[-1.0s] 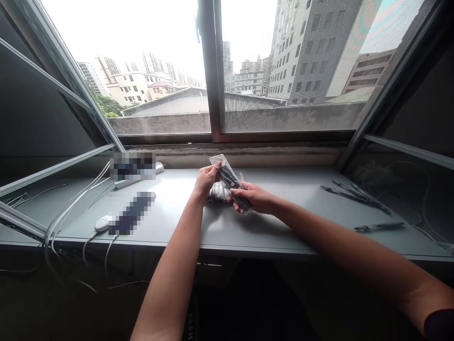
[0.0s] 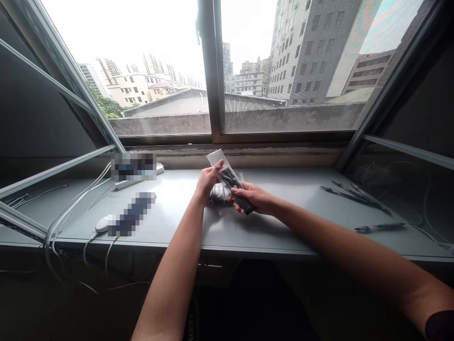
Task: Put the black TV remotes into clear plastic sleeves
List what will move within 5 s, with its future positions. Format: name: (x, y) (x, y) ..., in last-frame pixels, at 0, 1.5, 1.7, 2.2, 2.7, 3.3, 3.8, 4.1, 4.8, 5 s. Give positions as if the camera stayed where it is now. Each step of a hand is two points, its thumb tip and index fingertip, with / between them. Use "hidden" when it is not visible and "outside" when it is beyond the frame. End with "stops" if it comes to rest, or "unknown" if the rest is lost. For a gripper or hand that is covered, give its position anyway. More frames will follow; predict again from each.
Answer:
black TV remote: (237, 190) (236, 188) (234, 190) (249, 179) (234, 205) (235, 216) (235, 203) (238, 193) (246, 181) (244, 181)
clear plastic sleeve: (227, 175) (220, 170) (208, 167) (208, 173) (219, 175) (214, 186) (216, 178) (191, 188) (178, 194) (175, 196)
left hand: (224, 162)/(228, 171) (222, 162)/(226, 166) (208, 158)/(211, 160) (199, 160)/(202, 160) (220, 163)/(225, 166) (203, 164)/(210, 162) (216, 170)/(212, 164) (194, 179)/(190, 174) (196, 185)/(194, 181) (194, 185)/(191, 181)
right hand: (232, 190)/(233, 192) (232, 192)/(234, 193) (231, 193)/(233, 195) (241, 176)/(236, 179) (230, 208)/(219, 209) (233, 224)/(218, 225) (232, 206)/(222, 206) (236, 182)/(224, 191) (247, 171)/(234, 172) (246, 171)/(233, 171)

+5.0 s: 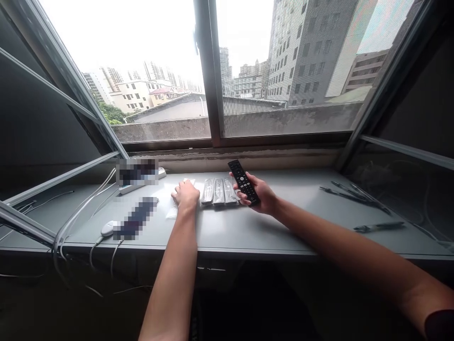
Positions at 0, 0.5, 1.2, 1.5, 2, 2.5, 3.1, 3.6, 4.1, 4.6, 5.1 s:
black TV remote: (244, 184) (241, 184) (242, 181) (240, 182) (234, 184) (234, 192) (238, 180) (238, 181) (236, 180) (235, 197) (229, 180)
left hand: (196, 188)/(192, 185) (196, 187)/(196, 186) (194, 184)/(195, 174) (198, 181)/(204, 173) (199, 181)/(206, 174) (205, 176)/(210, 171) (212, 172)/(218, 172) (213, 173)/(218, 174) stops
right hand: (245, 174)/(233, 175) (241, 178)/(236, 177) (243, 172)/(235, 174) (239, 178)/(237, 176) (233, 191)/(229, 184) (232, 197)/(227, 190) (243, 174)/(239, 180) (240, 179)/(239, 180) (239, 181)/(236, 178) (231, 198)/(231, 190) (233, 187)/(230, 183)

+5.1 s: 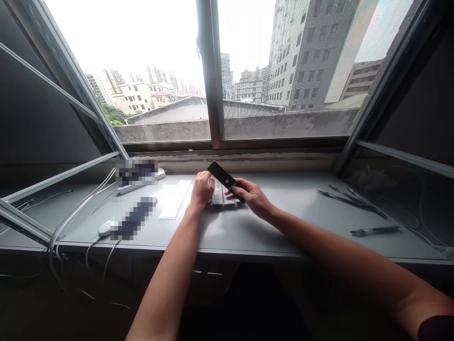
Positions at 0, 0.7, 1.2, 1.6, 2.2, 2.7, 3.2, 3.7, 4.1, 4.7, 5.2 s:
black TV remote: (228, 182) (242, 176) (251, 189) (249, 189) stops
black TV remote: (239, 193) (239, 193) (239, 193) (239, 193) (239, 193) (240, 192) (241, 192) (242, 190) (239, 184) (224, 182) (230, 193)
clear plastic sleeve: (239, 193) (239, 193) (239, 193) (239, 193) (239, 193) (240, 192) (241, 192) (240, 189) (238, 183) (224, 182) (230, 193)
left hand: (212, 175)/(216, 179) (213, 177)/(218, 179) (212, 179)/(216, 180) (212, 179)/(215, 180) (212, 179)/(216, 180) (212, 179)/(216, 180) (213, 178)/(216, 180) (214, 178)/(218, 180) (220, 176)/(222, 177) (216, 171)/(214, 169) (217, 170)/(222, 179)
right hand: (232, 189)/(228, 184) (240, 181)/(236, 169) (241, 187)/(248, 181) (245, 185)/(251, 192) (234, 200)/(235, 189) (242, 205)/(238, 199) (239, 202)/(241, 204) (236, 188)/(240, 189) (237, 185)/(241, 186) (230, 195)/(231, 183) (228, 202)/(229, 203)

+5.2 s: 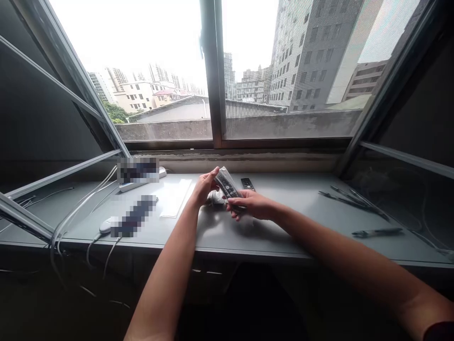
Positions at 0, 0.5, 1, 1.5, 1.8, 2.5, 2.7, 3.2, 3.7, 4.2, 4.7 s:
black TV remote: (231, 192) (233, 193) (235, 196) (238, 200) (239, 202) (235, 197) (245, 189) (240, 198) (235, 213) (235, 212) (237, 199)
clear plastic sleeve: (231, 192) (233, 193) (233, 193) (231, 189) (228, 184) (201, 172) (192, 173) (214, 178) (213, 188) (216, 191) (220, 186)
left hand: (219, 169)/(223, 179) (219, 170)/(224, 179) (220, 171)/(223, 182) (225, 175)/(226, 183) (227, 177)/(228, 183) (198, 165)/(197, 167) (187, 169)/(185, 169) (217, 171)/(215, 171) (201, 168)/(206, 170) (200, 166)/(200, 167) (209, 168)/(208, 170)
right hand: (229, 201)/(230, 203) (230, 199)/(230, 201) (229, 197)/(231, 199) (229, 196)/(231, 199) (230, 196)/(230, 197) (229, 198)/(230, 200) (234, 188)/(236, 190) (232, 201)/(222, 196) (232, 225)/(218, 219) (232, 225)/(217, 219) (231, 207)/(219, 198)

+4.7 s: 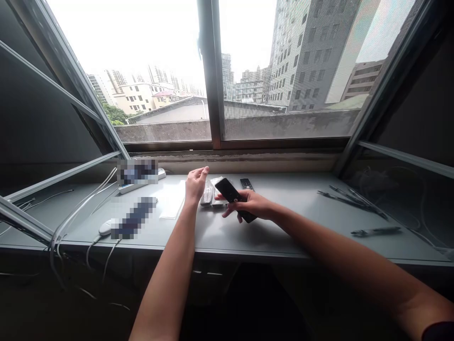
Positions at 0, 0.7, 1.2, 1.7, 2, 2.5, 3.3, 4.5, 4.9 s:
black TV remote: (236, 200) (233, 208) (235, 208) (232, 205) (235, 196) (244, 184) (241, 181) (236, 182) (243, 187)
clear plastic sleeve: (219, 188) (216, 183) (172, 200) stops
left hand: (208, 169)/(207, 171) (215, 174)/(216, 173) (176, 192)/(178, 182) (185, 185)/(175, 182) (193, 190)/(186, 185) (217, 170)/(216, 171) (211, 175)/(213, 177) stops
right hand: (229, 207)/(218, 199) (227, 217)/(214, 209) (228, 221)/(216, 215) (227, 217)/(218, 214) (228, 196)/(221, 199) (241, 181)/(230, 181) (242, 177)/(232, 181) (234, 189)/(235, 180) (233, 191)/(236, 184)

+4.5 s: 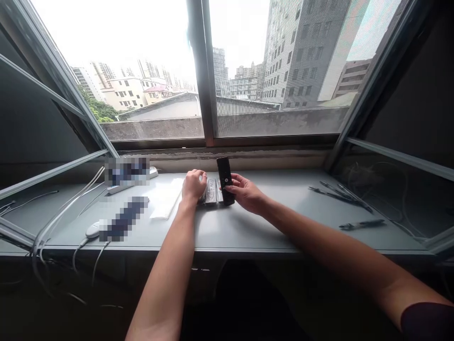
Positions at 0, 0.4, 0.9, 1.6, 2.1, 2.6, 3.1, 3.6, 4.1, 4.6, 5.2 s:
black TV remote: (226, 181) (233, 185) (233, 184) (230, 191) stops
black remote in clear sleeve: (221, 194) (221, 194) (221, 194) (221, 194) (221, 194) (219, 191) (219, 190) (219, 184) (217, 178) (218, 193) (220, 192)
left hand: (204, 174)/(207, 175) (204, 174)/(206, 175) (208, 173)/(211, 175) (210, 174)/(212, 176) (210, 174)/(213, 177) (211, 174)/(214, 177) (215, 169)/(218, 168) (223, 176)/(216, 166) (219, 170)/(217, 167) (211, 164)/(216, 171) (213, 165)/(218, 174)
right hand: (226, 187)/(227, 177) (225, 189)/(228, 182) (233, 183)/(228, 178) (230, 190)/(229, 186) (227, 190)/(228, 185) (225, 205)/(222, 201) (224, 194)/(223, 198) (226, 190)/(224, 194) (225, 183)/(223, 179) (220, 205)/(221, 206) (218, 202)/(220, 199)

